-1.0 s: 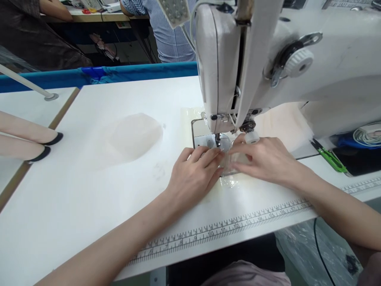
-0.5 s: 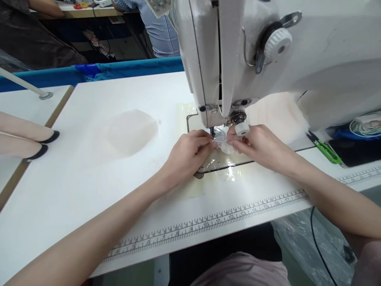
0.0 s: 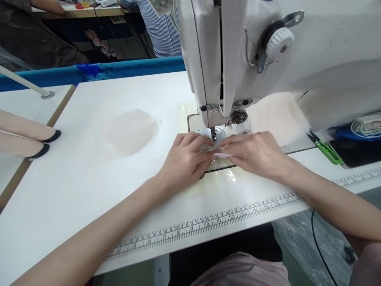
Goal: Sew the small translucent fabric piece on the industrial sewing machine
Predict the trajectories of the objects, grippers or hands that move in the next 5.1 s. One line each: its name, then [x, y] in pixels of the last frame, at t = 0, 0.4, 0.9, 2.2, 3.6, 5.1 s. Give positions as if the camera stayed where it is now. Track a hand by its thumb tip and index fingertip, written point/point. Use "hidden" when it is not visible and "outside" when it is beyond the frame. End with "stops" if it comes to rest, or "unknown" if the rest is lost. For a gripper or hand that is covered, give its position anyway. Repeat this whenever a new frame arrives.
small translucent fabric piece: [218, 150] [215, 151] [215, 147] [213, 145] [210, 147] [210, 142]
left hand: [213, 155]/[219, 155] [212, 164]/[220, 153] [212, 157]/[218, 145] [211, 156]/[216, 146] [206, 153]/[205, 139] [220, 164]/[216, 147]
right hand: [225, 152]/[221, 154] [231, 151]/[230, 160] [230, 143]/[225, 151] [224, 150]/[221, 143] [238, 148]/[225, 148] [230, 150]/[219, 145]

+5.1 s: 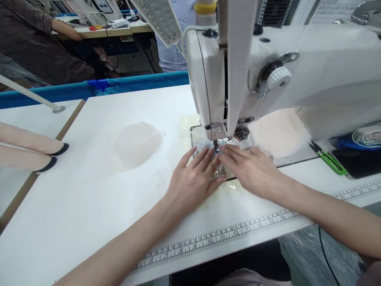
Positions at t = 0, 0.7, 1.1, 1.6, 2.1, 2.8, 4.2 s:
left hand: [224, 176]/[219, 159] [212, 165]/[217, 154] [215, 152]/[216, 153] [218, 153]/[217, 153] [215, 154]/[216, 157] [215, 177]/[224, 166] [216, 177]/[219, 166]
right hand: [234, 162]/[223, 157] [224, 156]/[222, 158] [221, 148]/[221, 148] [221, 149]/[220, 149] [224, 152]/[223, 154] [229, 173]/[223, 167] [237, 159]/[224, 162]

